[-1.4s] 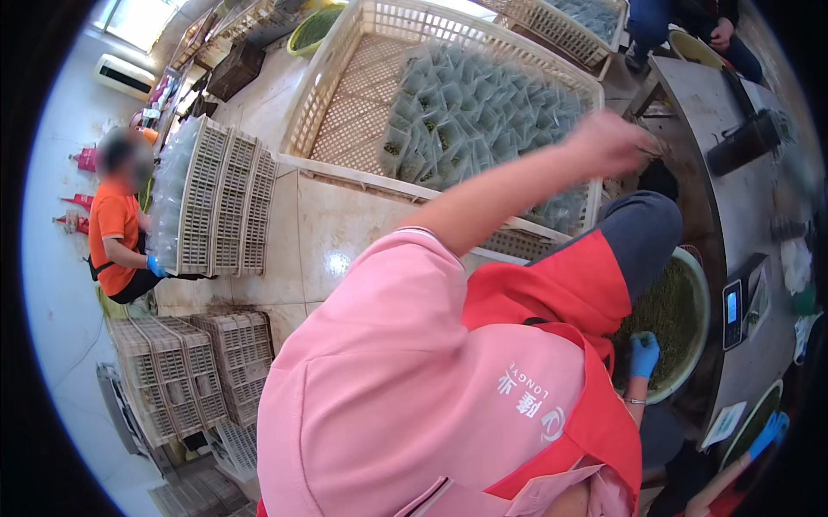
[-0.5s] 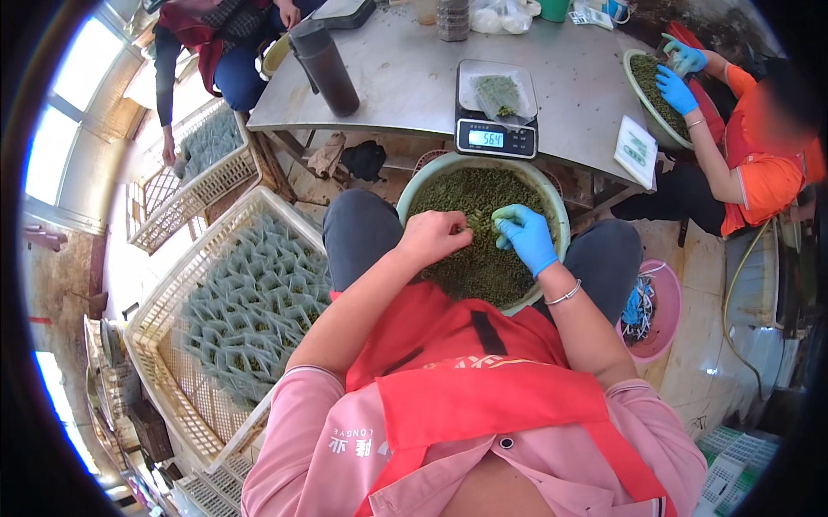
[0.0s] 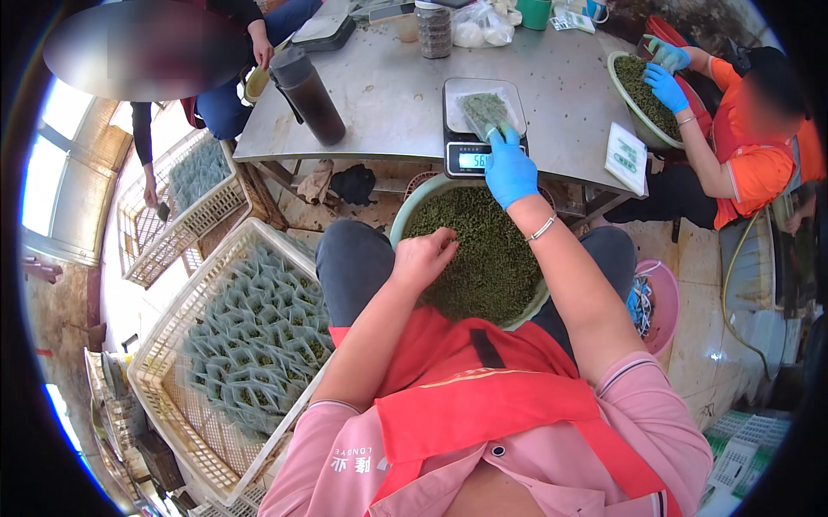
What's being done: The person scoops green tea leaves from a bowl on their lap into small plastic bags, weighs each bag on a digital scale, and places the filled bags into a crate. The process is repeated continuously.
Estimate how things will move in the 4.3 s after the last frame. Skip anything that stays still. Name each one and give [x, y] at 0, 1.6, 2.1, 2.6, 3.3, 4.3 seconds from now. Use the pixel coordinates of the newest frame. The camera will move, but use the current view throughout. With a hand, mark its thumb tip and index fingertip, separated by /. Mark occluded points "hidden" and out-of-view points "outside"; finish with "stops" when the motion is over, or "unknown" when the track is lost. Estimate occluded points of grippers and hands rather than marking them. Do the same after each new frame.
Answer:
left hand: [455, 246]/[450, 239] [471, 251]/[466, 235] [472, 254]/[472, 243] [467, 255]/[469, 251] [470, 264]/[471, 259] [464, 259]/[463, 242]
right hand: [495, 154]/[490, 128] [506, 217]/[502, 210] [500, 223]/[493, 215] [508, 158]/[508, 147] [503, 127]/[530, 98] [483, 249]/[479, 241]

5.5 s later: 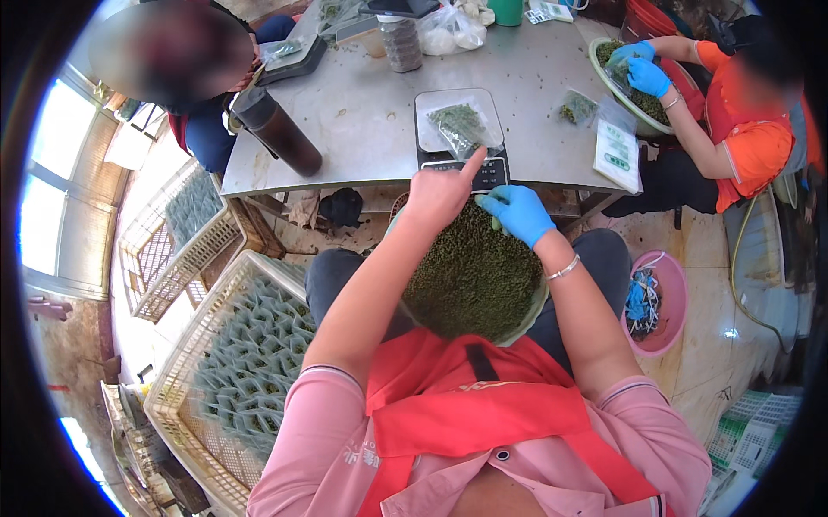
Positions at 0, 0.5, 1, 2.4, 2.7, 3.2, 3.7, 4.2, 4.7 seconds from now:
small plastic bag of tea leaves: [459, 128] [455, 120] [405, 185] [267, 240] [169, 409] hidden hidden hidden hidden
small plastic bag of tea leaves: [574, 110] [574, 110] [574, 110] [462, 119] stops
left hand: [460, 184]/[476, 157] [398, 192]/[388, 178] [399, 202]/[388, 174] [247, 261]/[253, 249] [174, 416]/[175, 418] [191, 396]/[191, 396] [212, 322]/[195, 313] [415, 247]/[409, 224] [449, 257]/[440, 222]
right hand: [483, 198]/[487, 199] [464, 151]/[464, 139] [417, 205]/[408, 197] [476, 139]/[467, 122] [508, 182]/[499, 165] [484, 254]/[478, 242] [472, 302]/[477, 294] [466, 171]/[463, 141] [460, 233]/[463, 221]

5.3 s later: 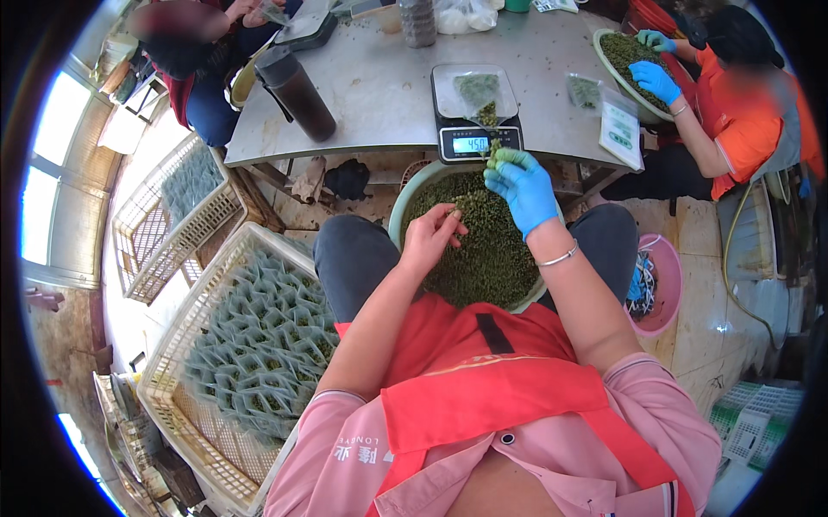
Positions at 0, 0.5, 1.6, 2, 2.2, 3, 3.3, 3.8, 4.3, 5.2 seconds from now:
left hand: [458, 214]/[459, 212] [458, 216]/[457, 210] [462, 226]/[456, 237] [466, 232]/[455, 240] [472, 243]/[456, 244] [460, 224]/[460, 223] [464, 226]/[466, 221] [459, 242]/[455, 236] [459, 220]/[459, 222] [468, 236]/[466, 235]
right hand: [502, 166]/[499, 157] [489, 139]/[488, 109] [485, 136]/[494, 106] [494, 177]/[493, 155] [484, 261]/[486, 253] [496, 211]/[494, 206] [485, 222]/[480, 208] [488, 250]/[484, 249] [488, 197]/[479, 191] [479, 241]/[475, 242]

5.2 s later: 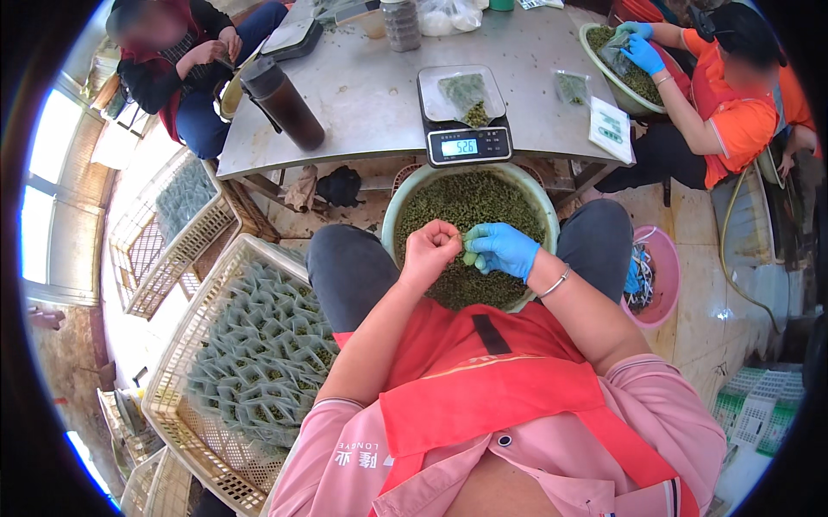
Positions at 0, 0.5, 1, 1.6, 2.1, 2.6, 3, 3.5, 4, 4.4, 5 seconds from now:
small plastic bag of tea leaves: [464, 97] [464, 97] [464, 96] [405, 147] [408, 147] [402, 154] [379, 156] [262, 216] [182, 415] [200, 381] hidden
small plastic bag of tea leaves: [571, 88] [571, 88] [571, 88] [571, 88] [571, 88] [571, 88] [572, 86] [462, 97] stops
left hand: [459, 239]/[457, 238] [464, 243]/[457, 231] [379, 156]/[374, 150] [409, 169]/[382, 152] [398, 171]/[388, 141] [400, 169]/[382, 143] [382, 154]/[363, 150] [239, 240]/[243, 228] [176, 420]/[184, 417] [196, 382]/[188, 383] [280, 273]/[272, 259]
right hand: [470, 243]/[467, 245] [491, 144]/[479, 146] [475, 143]/[474, 123] [413, 163]/[412, 160] [411, 172]/[409, 163] [428, 171]/[414, 149] [583, 91]/[578, 87] [490, 112]/[479, 98] [505, 189]/[495, 179] [498, 229]/[491, 218] [476, 264]/[478, 257]

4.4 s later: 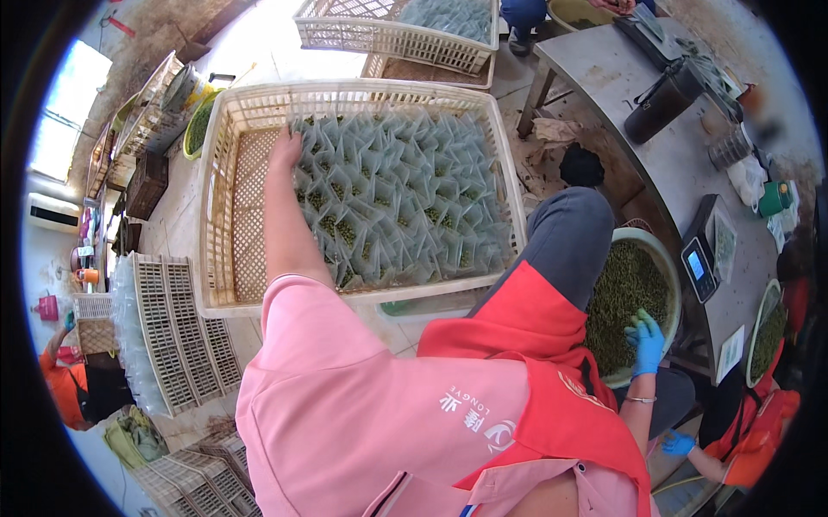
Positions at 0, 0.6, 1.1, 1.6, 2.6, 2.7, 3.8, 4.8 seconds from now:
small plastic bag of tea leaves: [723, 243] [723, 243] [723, 243] [723, 243] [723, 243] [723, 243] [725, 242] [685, 234]
left hand: [296, 129]/[285, 122] [551, 178]/[557, 162] [630, 319]/[625, 316] [620, 313]/[620, 302] [636, 310]/[632, 310] [636, 311]/[631, 311] [660, 221]/[662, 207] [653, 229]/[665, 204]
right hand: [638, 325]/[640, 313] [600, 325]/[605, 322] [651, 322]/[653, 315] [694, 278]/[706, 263] [652, 303]/[652, 299] [651, 303]/[652, 299] [706, 264]/[709, 257] [683, 263]/[678, 250]

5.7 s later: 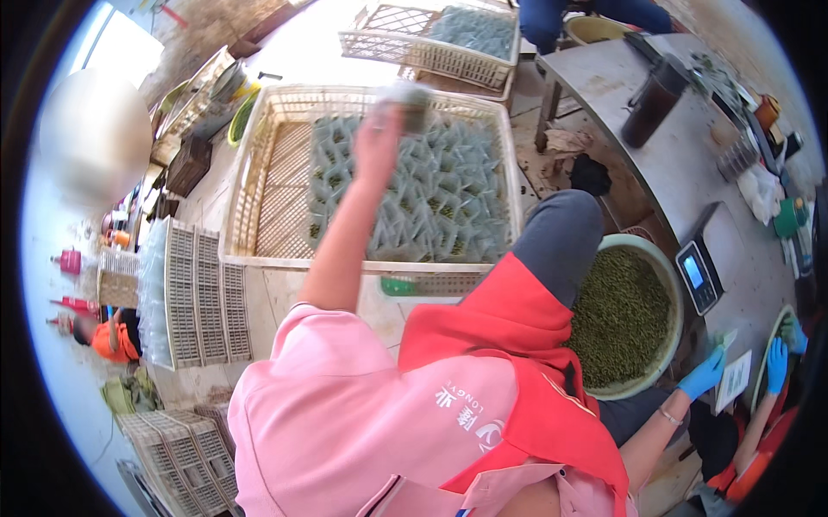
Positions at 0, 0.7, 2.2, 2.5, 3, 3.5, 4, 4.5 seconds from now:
small plastic bag of tea leaves: [406, 109] [331, 133] hidden hidden hidden hidden hidden hidden
small clear plastic bag: [722, 343] [669, 320] [643, 287] [636, 293] [642, 255] [626, 273] [624, 304] [626, 301]
handful of green tea leaves: hidden hidden hidden hidden hidden hidden [660, 322] [641, 317]
left hand: [400, 112]/[397, 109] [333, 140]/[319, 142] [629, 319]/[622, 306] [613, 314]/[616, 305] [635, 257]/[630, 251] [623, 266]/[616, 267] [628, 302]/[619, 297] [627, 300]/[624, 293]
right hand: [719, 347]/[721, 337] [679, 337]/[680, 323] [634, 321]/[643, 319] [630, 315]/[634, 319] [623, 302]/[646, 292] [620, 303]/[630, 295] [675, 322]/[677, 309] [641, 315]/[660, 299]

